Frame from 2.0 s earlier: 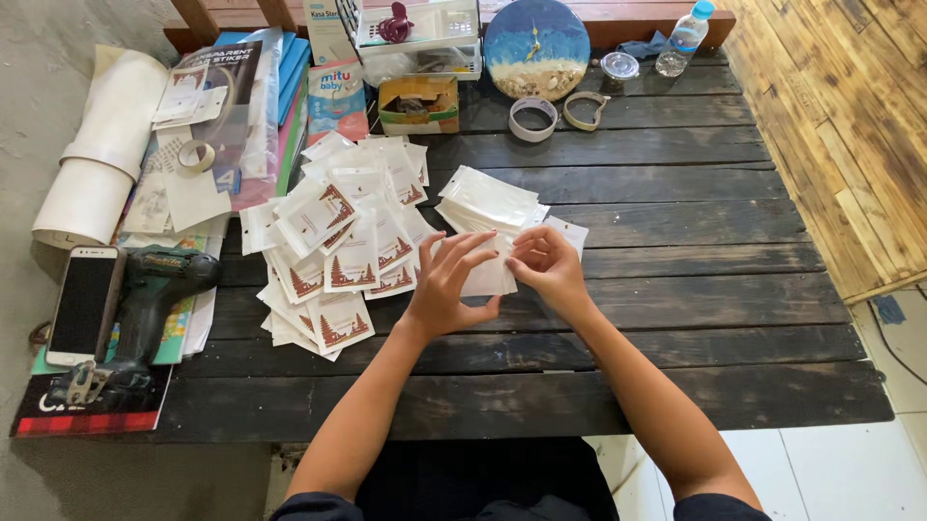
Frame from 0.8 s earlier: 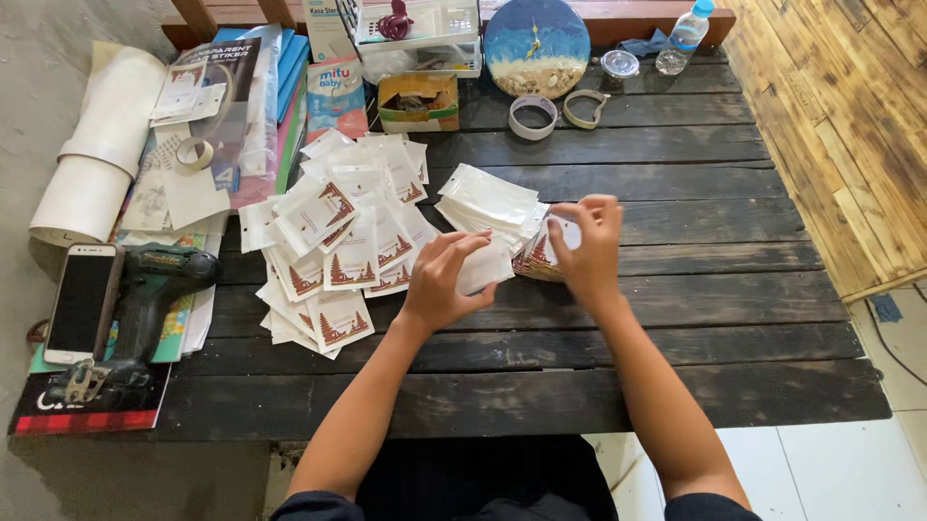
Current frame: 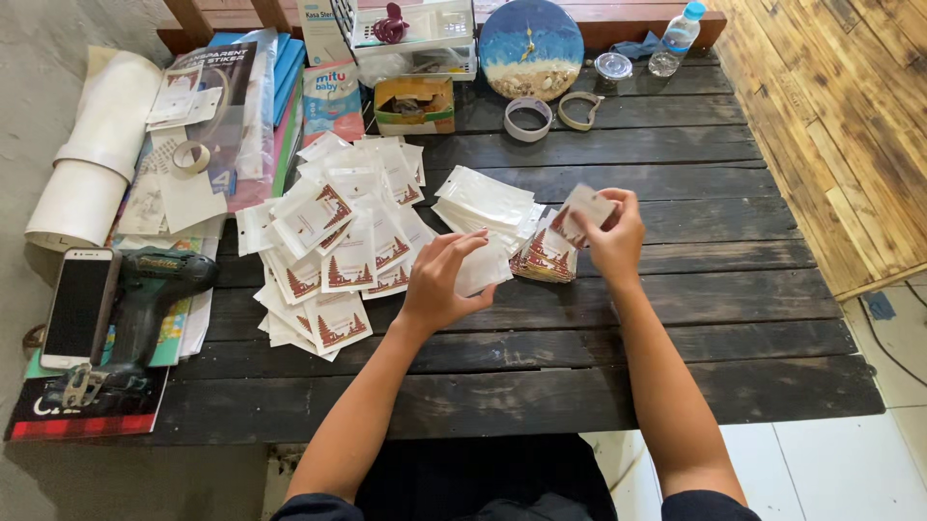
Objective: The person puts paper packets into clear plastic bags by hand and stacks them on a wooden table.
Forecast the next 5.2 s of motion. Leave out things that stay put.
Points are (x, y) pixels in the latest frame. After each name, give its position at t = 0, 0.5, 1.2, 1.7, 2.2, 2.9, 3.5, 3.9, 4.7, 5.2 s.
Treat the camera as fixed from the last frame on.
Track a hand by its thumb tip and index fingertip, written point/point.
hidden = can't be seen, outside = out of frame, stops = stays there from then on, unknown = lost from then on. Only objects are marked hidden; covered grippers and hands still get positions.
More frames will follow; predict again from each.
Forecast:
clear plastic bag: (479, 265) (478, 265) (475, 264) (474, 268) (476, 265) (477, 257) (487, 268) (493, 268) (506, 281) (506, 278)
white paper packet with brown print: (582, 214) (587, 198) (527, 235) (516, 245) (510, 245) (482, 255) (483, 267) (489, 267) (511, 288) (510, 286)
left hand: (494, 283)/(488, 240) (491, 283)/(487, 240) (491, 282)/(481, 237) (497, 288)/(485, 241) (492, 284)/(482, 240) (493, 279)/(490, 236) (498, 289)/(514, 259) (509, 293)/(513, 260) (489, 265)/(466, 237) (485, 255)/(471, 234)
right hand: (569, 215)/(602, 198) (606, 194)/(601, 180) (534, 244)/(531, 214) (509, 257)/(520, 228) (501, 260)/(506, 224) (506, 249)/(492, 221) (501, 272)/(503, 247) (495, 265)/(492, 243) (496, 260)/(503, 244) (504, 244)/(503, 244)

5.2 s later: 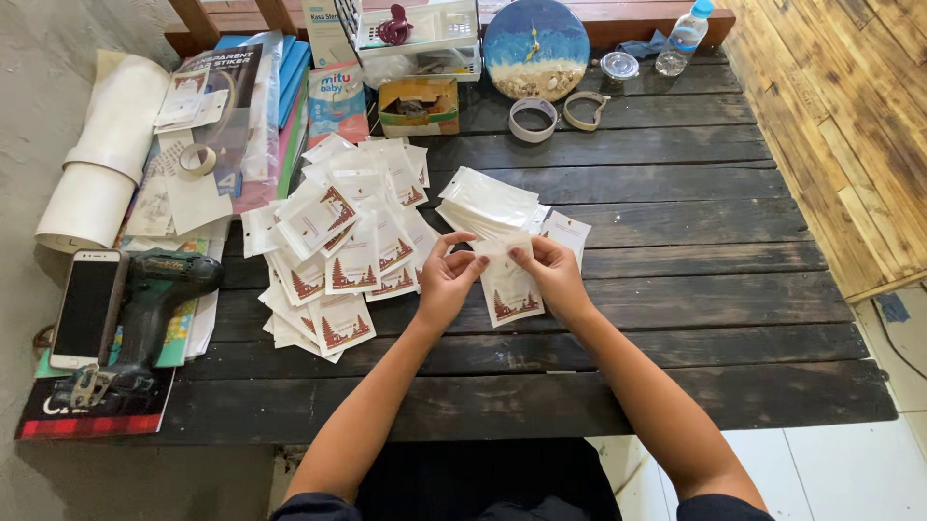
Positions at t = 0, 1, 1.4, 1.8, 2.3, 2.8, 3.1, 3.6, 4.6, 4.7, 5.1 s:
clear plastic bag: (508, 281) (511, 254) (377, 191) (362, 197) (360, 196) (361, 192) (355, 197) (366, 192) (366, 206) stops
white paper packet with brown print: (511, 291) (510, 263) (380, 196) (368, 197) (366, 196) (368, 192) (362, 197) (371, 194) (370, 212) stops
clear plastic bag: hidden hidden hidden hidden hidden hidden hidden hidden (494, 204) (494, 204) (463, 234)
left hand: (487, 258)/(474, 236) (497, 273)/(477, 245) (401, 230)/(381, 221) (408, 232)/(382, 209) (398, 232)/(384, 210) (400, 232)/(384, 210) (404, 234)/(389, 213) (387, 230)/(374, 216) (459, 247)/(459, 231) (461, 248)/(460, 233) (453, 246)/(446, 226)
right hand: (507, 247)/(505, 247) (549, 225)/(537, 220) (551, 227)/(540, 206) (546, 233)/(545, 207) (511, 249)/(509, 223) (504, 261)/(505, 231) (505, 258)/(504, 229) (506, 261)/(506, 227) (491, 272)/(495, 241) (490, 273)/(493, 239) (486, 280)/(477, 258)

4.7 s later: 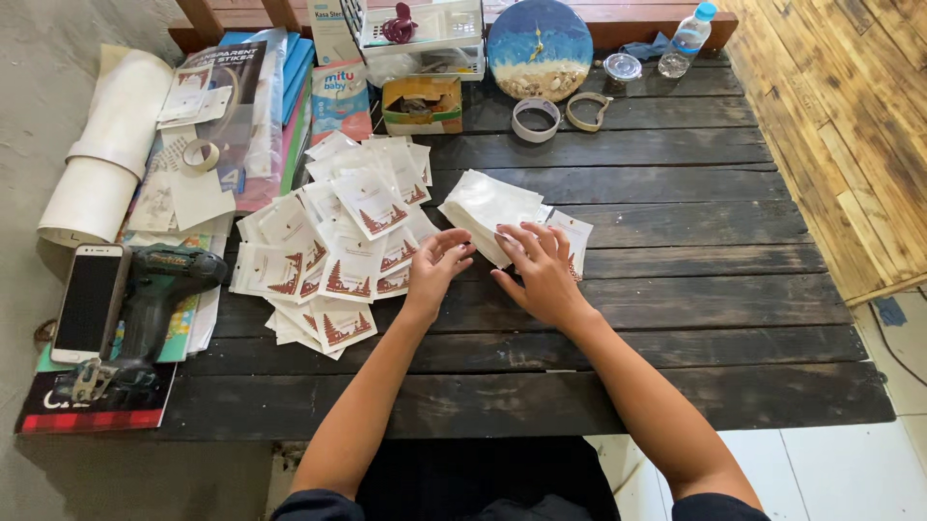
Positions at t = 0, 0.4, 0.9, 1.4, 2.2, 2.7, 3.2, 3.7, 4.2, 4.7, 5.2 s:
clear plastic bag: (497, 203) (466, 232) (486, 258) (483, 256) (480, 263) (482, 266) (480, 263) (477, 266) (477, 266) (473, 261) (479, 269)
white paper packet with brown print: (569, 239) (569, 239) (569, 239) (569, 239) (569, 239) (569, 239) (569, 239) (562, 252) (609, 211) (563, 225) (537, 247)
left hand: (464, 247)/(462, 231) (455, 244)/(448, 224) (475, 260)/(471, 220) (504, 287)/(510, 250) (503, 286)/(499, 240) (511, 290)/(491, 242) (507, 282)/(487, 239) (501, 279)/(481, 240) (503, 281)/(483, 240) (500, 276)/(475, 237) (508, 288)/(487, 242)
right hand: (492, 271)/(496, 238) (489, 278)/(480, 256) (509, 255)/(510, 228) (502, 265)/(509, 238) (499, 262)/(506, 260) (505, 267)/(498, 271) (510, 253)/(501, 245) (555, 252)/(568, 208) (600, 206)/(620, 193) (566, 233)/(551, 193) (531, 244)/(535, 227)

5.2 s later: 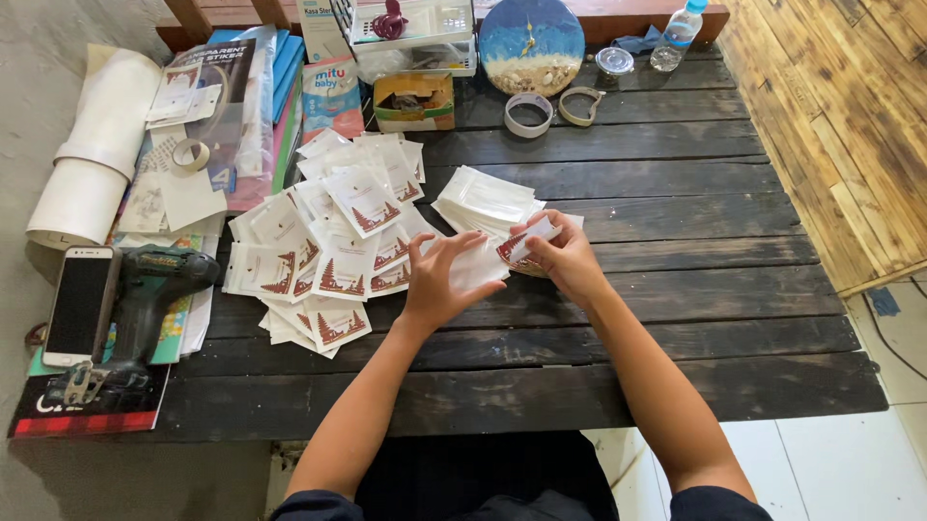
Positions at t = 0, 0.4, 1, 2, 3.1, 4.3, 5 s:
clear plastic bag: (472, 265) (474, 265) (482, 264) (494, 283) (494, 258) (490, 253) (486, 247)
white paper packet with brown print: (527, 240) (513, 247) (486, 264) (492, 283) (496, 268) (492, 262) (486, 256)
left hand: (502, 283)/(480, 237) (506, 286)/(483, 236) (509, 288)/(485, 239) (522, 312)/(515, 266) (477, 260)/(470, 230) (478, 265)/(465, 210) (469, 273)/(458, 205)
right hand: (524, 238)/(528, 221) (499, 260)/(512, 227) (491, 296)/(491, 216) (492, 280)/(492, 253) (487, 270)/(481, 229) (502, 261)/(510, 207) (498, 276)/(506, 204)

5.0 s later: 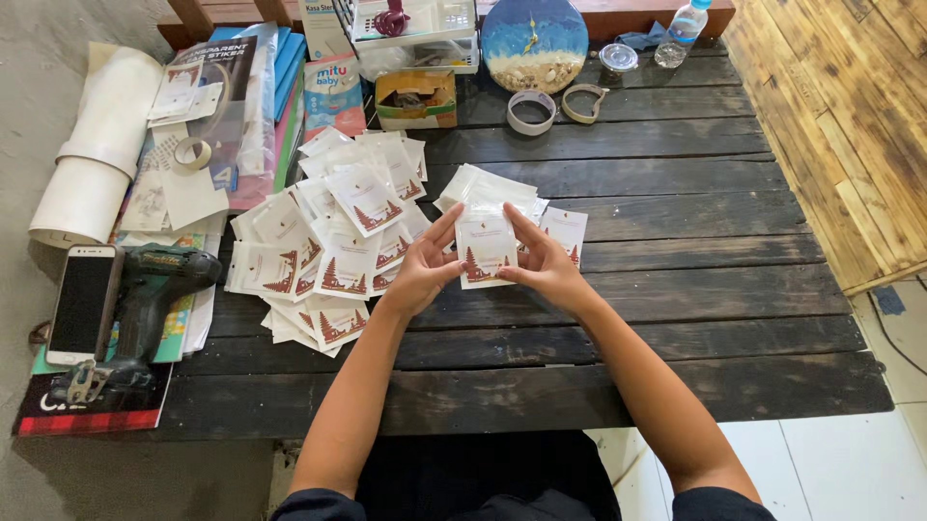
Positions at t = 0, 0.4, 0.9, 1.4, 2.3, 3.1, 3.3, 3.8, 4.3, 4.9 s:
clear plastic bag: (487, 245) (488, 242) (477, 226) (335, 208) (343, 212) stops
white paper packet with brown print: (487, 253) (488, 251) (480, 235) (340, 214) (347, 218) stops
clear plastic bag: hidden hidden hidden (492, 196) (494, 201) (491, 257) (489, 229) (481, 249) (483, 255) (480, 258)
left hand: (469, 270)/(459, 202) (469, 268)/(460, 203) (466, 247)/(469, 243) (369, 230)/(324, 201) (462, 242)/(462, 228) (467, 255)/(488, 241) (469, 246)/(468, 224) (507, 279)/(504, 240) (509, 282)/(498, 252) (503, 278)/(499, 241)
right hand: (499, 274)/(507, 201) (500, 273)/(510, 202) (505, 247)/(505, 222) (513, 244)/(511, 223) (501, 256)/(499, 233) (512, 238)/(512, 219) (523, 233)/(536, 210) (494, 264)/(508, 229) (498, 261)/(502, 234) (499, 257)/(509, 243)

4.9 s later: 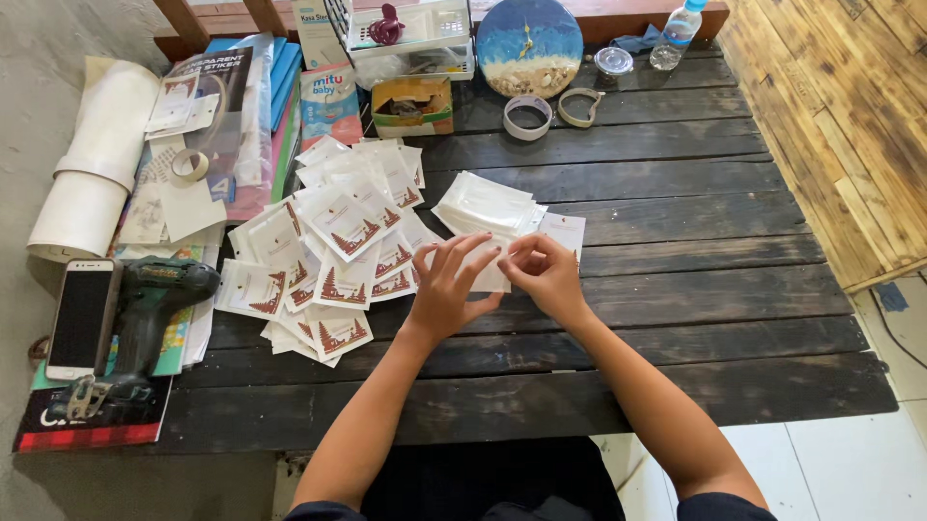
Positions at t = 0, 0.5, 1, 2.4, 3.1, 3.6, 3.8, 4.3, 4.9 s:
white paper packet with brown print: (561, 237) (561, 237) (561, 237) (582, 226) (557, 223) (536, 232) (531, 234) (520, 245) (514, 252)
left hand: (504, 286)/(499, 249) (499, 287)/(490, 246) (507, 290)/(489, 246) (501, 282)/(476, 239) (500, 282)/(474, 239) (501, 281)/(474, 239) (499, 282)/(470, 238) (506, 287)/(479, 245) (505, 287)/(479, 246)
right hand: (499, 264)/(509, 250) (497, 265)/(485, 264) (509, 259)/(494, 247) (570, 214)/(602, 188) (570, 249)/(591, 182) (545, 255)/(561, 192) (542, 255)/(556, 191) (522, 267)/(534, 204) (511, 274)/(523, 208)

